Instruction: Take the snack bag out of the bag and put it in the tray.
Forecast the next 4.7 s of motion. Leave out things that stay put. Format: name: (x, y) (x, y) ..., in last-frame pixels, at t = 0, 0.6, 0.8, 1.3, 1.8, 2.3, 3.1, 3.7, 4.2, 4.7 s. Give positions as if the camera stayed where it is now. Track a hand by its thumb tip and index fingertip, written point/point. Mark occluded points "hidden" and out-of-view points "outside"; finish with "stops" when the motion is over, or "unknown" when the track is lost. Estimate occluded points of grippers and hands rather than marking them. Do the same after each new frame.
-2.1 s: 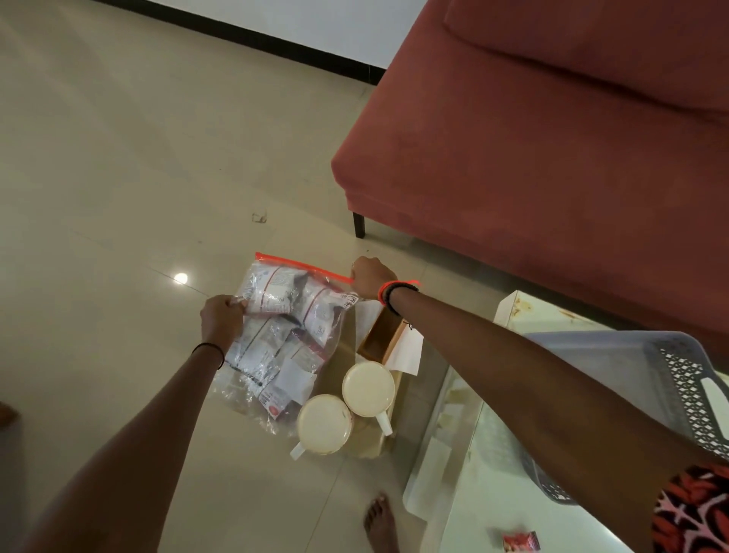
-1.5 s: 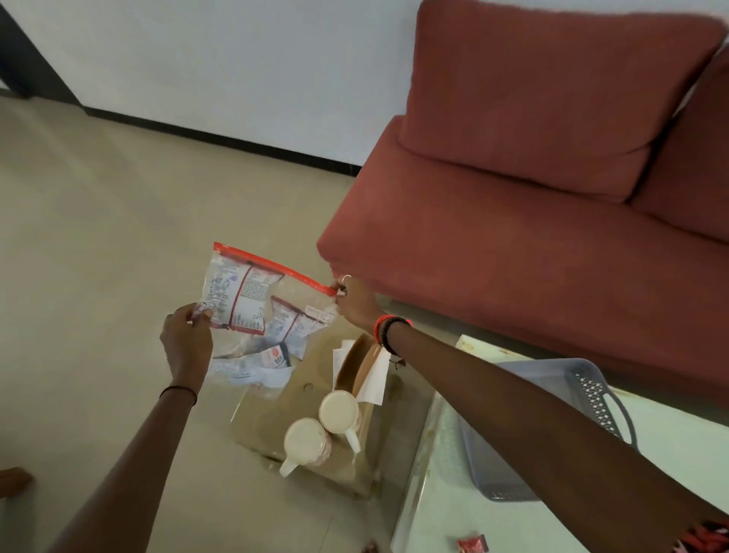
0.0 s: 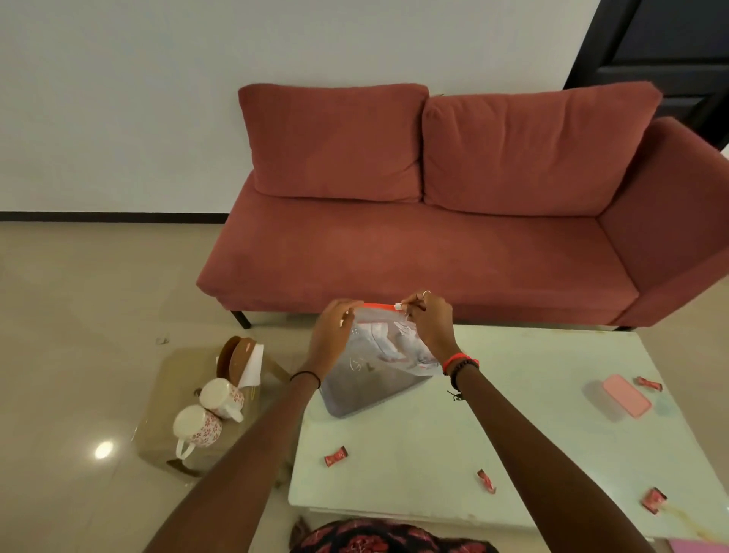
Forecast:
clear zip bag with orange seal: (387, 339) (376, 371) (384, 368) (402, 352) (400, 348) (390, 368) (371, 360) (372, 369) (369, 377) (364, 360)
left hand: (354, 312)/(362, 302) (385, 317)/(387, 317) (380, 324)/(381, 323) (342, 344)/(346, 344) (362, 353)/(362, 346) (384, 346)/(384, 357) (347, 343)/(345, 352) (347, 345)/(344, 351) (341, 353)/(337, 358) (336, 336)/(333, 338)
right hand: (415, 310)/(406, 308) (418, 321)/(405, 319) (419, 326)/(406, 324) (449, 299)/(437, 296) (431, 293)/(422, 294) (410, 310)/(416, 314) (395, 343)/(392, 347) (397, 337)/(395, 334) unknown

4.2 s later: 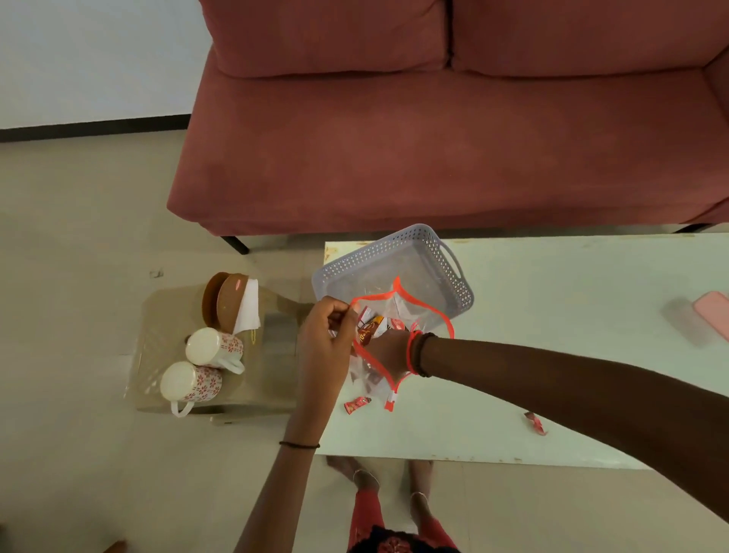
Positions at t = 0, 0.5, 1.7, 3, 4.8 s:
clear zip bag with orange seal: (396, 336) (388, 311) (368, 269) (362, 281) (364, 315)
left hand: (352, 308)/(348, 314) (343, 282)/(339, 285) (325, 246)/(326, 249) (322, 259)/(323, 263) (331, 273)/(327, 278)

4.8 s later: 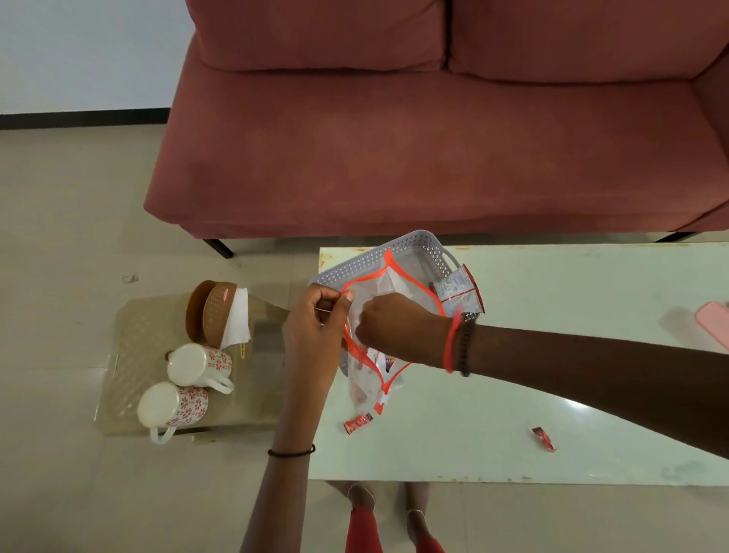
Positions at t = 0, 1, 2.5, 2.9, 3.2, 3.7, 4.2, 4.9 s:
clear zip bag with orange seal: (382, 336) (345, 287) (380, 304) (397, 338) (402, 338) (372, 355) (363, 359) (327, 312)
silver and orange snack packet: (383, 298) (383, 298) hidden hidden hidden (374, 358) (394, 289) (446, 295)
left hand: (345, 289)/(338, 294) (303, 259)/(303, 265) (342, 276)/(343, 284) (355, 298)/(353, 307) (359, 297)/(356, 307) (344, 300)/(339, 306) (323, 298)/(323, 304) (293, 273)/(290, 282)
right hand: (384, 322)/(382, 324) (445, 241)/(449, 243) unknown

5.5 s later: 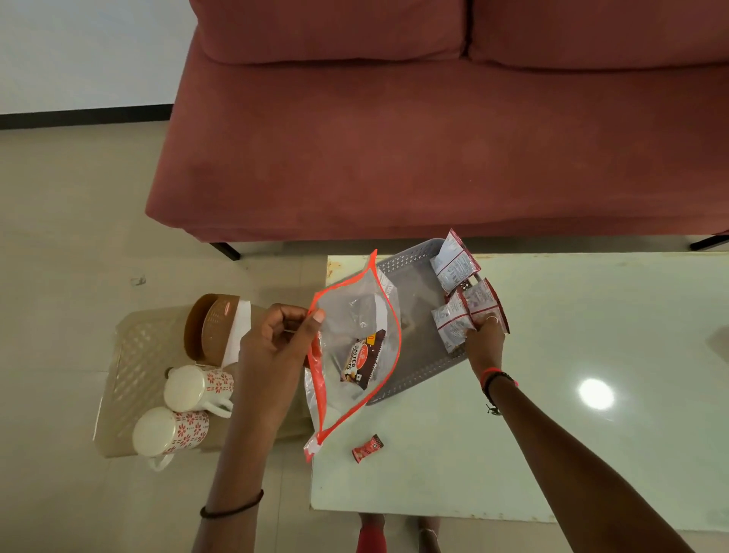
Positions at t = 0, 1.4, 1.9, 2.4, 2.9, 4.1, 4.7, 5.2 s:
clear zip bag with orange seal: (353, 348) (389, 373) (407, 400) (386, 405) (349, 403) (345, 339) (359, 329) (386, 351)
black and silver salted peanuts packet: (363, 359) (373, 414) (377, 419) (381, 427) (357, 359) (436, 277) stops
left hand: (315, 312)/(314, 320) (361, 339)/(356, 352) (362, 344)/(357, 355) (350, 342)/(343, 350) (305, 346)/(305, 359) (311, 307)/(307, 316) (330, 302)/(332, 309) (335, 328)/(343, 335)
right hand: (471, 333)/(471, 325) (381, 391)/(386, 387) unknown

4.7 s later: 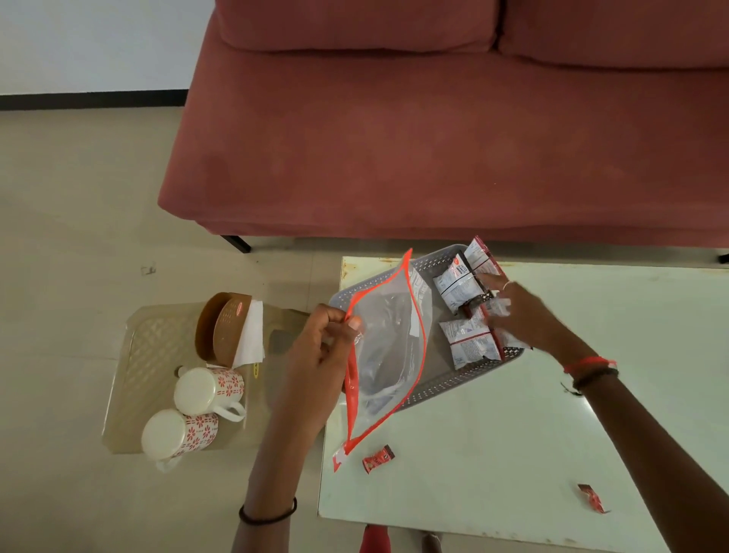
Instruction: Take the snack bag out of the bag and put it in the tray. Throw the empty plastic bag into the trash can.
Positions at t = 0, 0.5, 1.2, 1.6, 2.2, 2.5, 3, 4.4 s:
clear zip bag with orange seal: (385, 351) (437, 400) (595, 549) outside hidden hidden outside outside
left hand: (355, 321)/(356, 327) (361, 351)/(370, 359) outside/(529, 481) outside/(560, 542) outside outside outside outside
right hand: (472, 328)/(475, 278) (456, 367)/(458, 355) (558, 431)/(566, 373) (656, 551)/(641, 475) outside outside outside outside

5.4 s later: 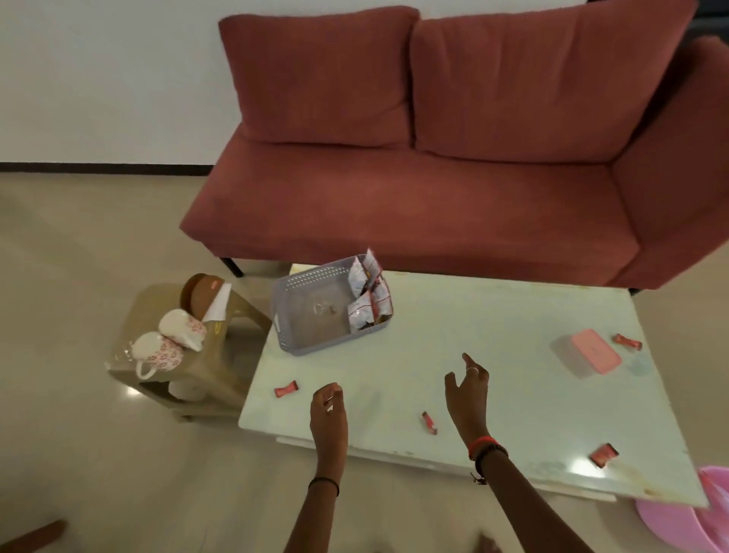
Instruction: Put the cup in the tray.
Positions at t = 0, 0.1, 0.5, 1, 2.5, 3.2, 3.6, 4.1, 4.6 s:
white mug with red flowers: (157, 352) (157, 352) (157, 352) (157, 352) (160, 351) (225, 310) (283, 293) (320, 286) (334, 285)
white mug with red flowers: (182, 328) (182, 328) (182, 328) (182, 328) (178, 326) (292, 298) (321, 313) (332, 310) (332, 311)
left hand: (334, 390)/(333, 385) (311, 389)/(311, 384) (245, 360)/(243, 360) (177, 349)/(171, 349) (161, 357)/(149, 335) (229, 315)/(217, 290) (281, 303)/(280, 273) (314, 297)/(319, 269) (325, 295)/(337, 270)
right hand: (448, 375)/(460, 358) (415, 368)/(427, 350) (324, 337)/(337, 319) (248, 311)/(258, 296) (169, 336)/(176, 308) (276, 303)/(307, 287) (303, 315)/(333, 301) (315, 308)/(348, 302) (318, 315)/(343, 301)

